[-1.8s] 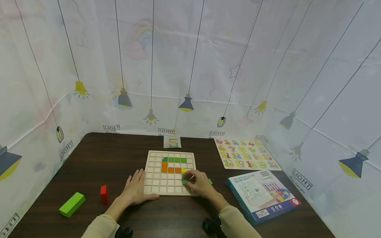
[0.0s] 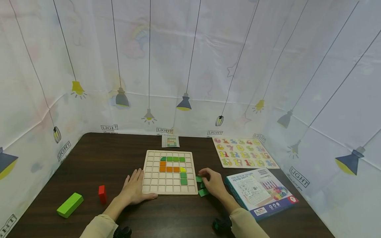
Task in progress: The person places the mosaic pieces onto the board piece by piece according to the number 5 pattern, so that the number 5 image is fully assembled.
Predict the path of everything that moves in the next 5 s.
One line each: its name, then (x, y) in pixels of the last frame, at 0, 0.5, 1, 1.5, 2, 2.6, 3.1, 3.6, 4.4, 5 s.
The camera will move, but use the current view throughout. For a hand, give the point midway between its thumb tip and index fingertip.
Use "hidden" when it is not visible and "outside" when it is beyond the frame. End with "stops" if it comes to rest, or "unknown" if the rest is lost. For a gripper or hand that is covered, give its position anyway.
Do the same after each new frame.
green quarter-circle tile: (202, 186) (203, 186) (202, 185) hidden hidden hidden (203, 185) (202, 184) (200, 181) (191, 184)
right hand: (207, 173) (208, 178) (207, 180) (206, 180) (208, 182) (207, 182) (207, 181) (206, 180) (203, 178) (194, 181)

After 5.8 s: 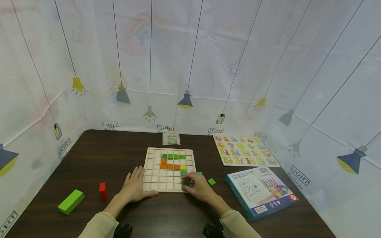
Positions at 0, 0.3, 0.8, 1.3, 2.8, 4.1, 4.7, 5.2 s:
green square tile: (199, 173) (199, 173) (199, 173) (199, 173) (194, 174) (178, 184) stops
right hand: (189, 182) (190, 181) (197, 174) (205, 169) (200, 169) (184, 178) (186, 176) (199, 174)

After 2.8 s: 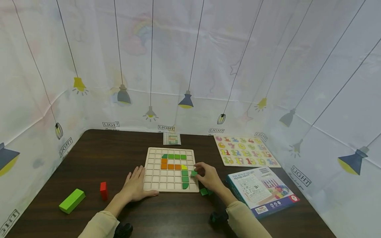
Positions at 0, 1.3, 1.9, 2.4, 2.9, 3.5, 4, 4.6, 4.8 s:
green square tile: (194, 174) (178, 184) stops
green square tile: (204, 192) (204, 192) (204, 192) (204, 192) (204, 192) (203, 191) (202, 188) (191, 182) (185, 181)
right hand: (201, 169) (184, 178) (187, 176) (199, 174) (207, 179) (207, 186) (206, 183) (195, 177) (190, 177)

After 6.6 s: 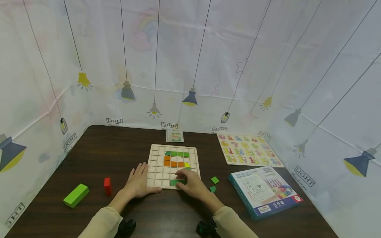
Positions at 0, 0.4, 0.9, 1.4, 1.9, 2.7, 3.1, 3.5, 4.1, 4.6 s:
green quarter-circle tile: (213, 189) (213, 189) (212, 189) (212, 189) (209, 188) (202, 182) (189, 179) (177, 180) (166, 181) (166, 182)
right hand: (182, 177) (191, 176) (208, 180) (217, 184) (215, 183) (209, 178) (196, 175) (185, 176) (174, 177) (173, 178)

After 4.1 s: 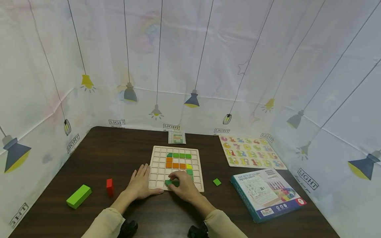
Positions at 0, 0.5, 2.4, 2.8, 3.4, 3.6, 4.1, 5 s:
light green square tile: (217, 182) (217, 182) (217, 181) (217, 181) (205, 175) (198, 174) (187, 173) (170, 175)
right hand: (176, 178) (175, 179) (221, 175) (221, 176) (211, 170) (204, 168) (192, 167) (176, 170)

